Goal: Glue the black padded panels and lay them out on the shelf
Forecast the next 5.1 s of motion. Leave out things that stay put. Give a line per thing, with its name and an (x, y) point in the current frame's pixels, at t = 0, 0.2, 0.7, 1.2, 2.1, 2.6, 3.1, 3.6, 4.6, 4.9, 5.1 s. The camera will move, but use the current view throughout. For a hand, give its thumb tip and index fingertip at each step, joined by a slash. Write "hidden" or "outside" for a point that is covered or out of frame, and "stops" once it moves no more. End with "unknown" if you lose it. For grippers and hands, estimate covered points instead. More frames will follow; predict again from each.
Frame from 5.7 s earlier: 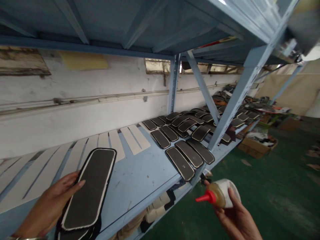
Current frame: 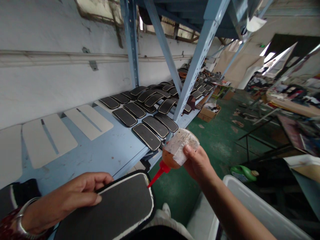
glue bottle with red nozzle: (178, 149) (180, 151) (184, 148) (180, 152) (165, 175) (167, 178) (183, 167) (177, 175) (146, 177) (154, 173) (155, 176)
black padded panel with white edging: (110, 210) (110, 206) (116, 193) (118, 194) (113, 201) (111, 187) (121, 173) (120, 170) (127, 160) (131, 160) (126, 170)
left hand: (106, 199)/(117, 192) (107, 194)/(116, 189) (110, 186)/(118, 177) (117, 183)/(121, 172) (114, 180)/(115, 171) (104, 176)/(105, 169) (105, 176)/(106, 164) (107, 174)/(104, 160) (138, 166)/(142, 160) (109, 183)/(109, 177) (94, 166)/(106, 163)
right hand: (185, 146)/(176, 138) (187, 148)/(178, 141) (189, 144)/(184, 137) (185, 147)/(181, 143) (171, 173)/(168, 163) (173, 179)/(169, 161) (189, 169)/(188, 151) (183, 178)/(183, 157) (157, 167)/(150, 163) (164, 163)/(154, 159) (164, 165)/(154, 162)

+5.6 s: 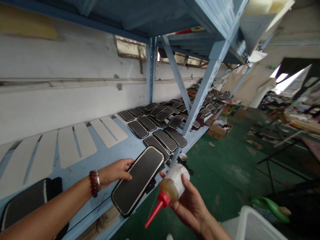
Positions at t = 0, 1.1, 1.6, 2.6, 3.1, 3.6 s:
glue bottle with red nozzle: (174, 185) (197, 167) (193, 174) (183, 194) (181, 199) (180, 166)
black padded panel with white edging: (138, 180) (137, 200) (137, 202) (134, 195) (132, 186) (143, 200)
left hand: (134, 182)/(142, 171) (132, 202)/(144, 185) (133, 199)/(143, 186) (134, 188)/(142, 177) (131, 180)/(133, 174) (143, 194)/(146, 182)
right hand: (182, 174)/(173, 169) (203, 162)/(200, 158) (198, 169)/(194, 165) (188, 199)/(187, 177) (186, 203)/(187, 180) (184, 163)/(184, 158)

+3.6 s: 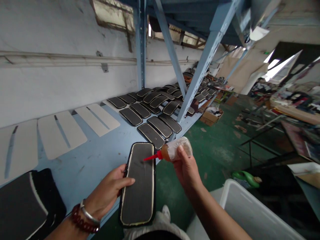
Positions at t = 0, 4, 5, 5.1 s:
glue bottle with red nozzle: (175, 150) hidden (189, 167) (187, 164)
black padded panel with white edging: (139, 184) (104, 107) stops
black padded panel with white edging: (19, 207) (12, 217) (8, 204) (25, 191)
left hand: (139, 179)/(141, 167) (29, 204)/(7, 223) outside (3, 185)/outside

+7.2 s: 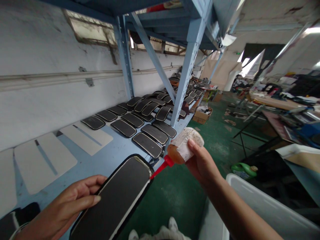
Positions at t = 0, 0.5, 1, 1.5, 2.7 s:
glue bottle with red nozzle: (184, 147) (184, 146) (179, 158) (176, 174) (190, 167)
black padded panel with white edging: (115, 200) (122, 197) (120, 200) (122, 198) (134, 166)
left hand: (102, 196)/(110, 179) (115, 195)/(117, 179) (118, 186)/(121, 174) (120, 180)/(122, 171) (124, 170)/(123, 158)
right hand: (189, 140)/(182, 134) (189, 139)/(186, 137) (184, 154)/(179, 147) (181, 173)/(174, 161) (195, 168)/(194, 152)

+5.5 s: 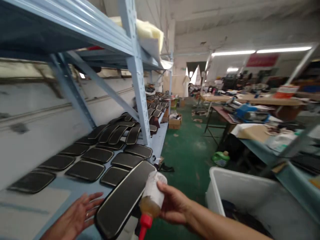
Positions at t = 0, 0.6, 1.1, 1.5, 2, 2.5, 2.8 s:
glue bottle with red nozzle: (153, 196) (151, 200) (166, 163) (165, 165) (164, 173) (157, 191) (156, 203)
black padded panel with white edging: (125, 199) (112, 214) (111, 234) outside (110, 239) outside outside
left hand: (95, 197)/(104, 194) (112, 209)/(123, 193) outside/(121, 214) outside/(121, 210) (106, 237)/(119, 211) (107, 232)/(119, 208) (108, 226)/(118, 206)
right hand: (157, 187)/(147, 189) (156, 184)/(147, 186) (168, 157)/(165, 153) (169, 159)/(167, 156) (165, 167)/(163, 164) (160, 186)/(158, 177) (159, 203)/(158, 183)

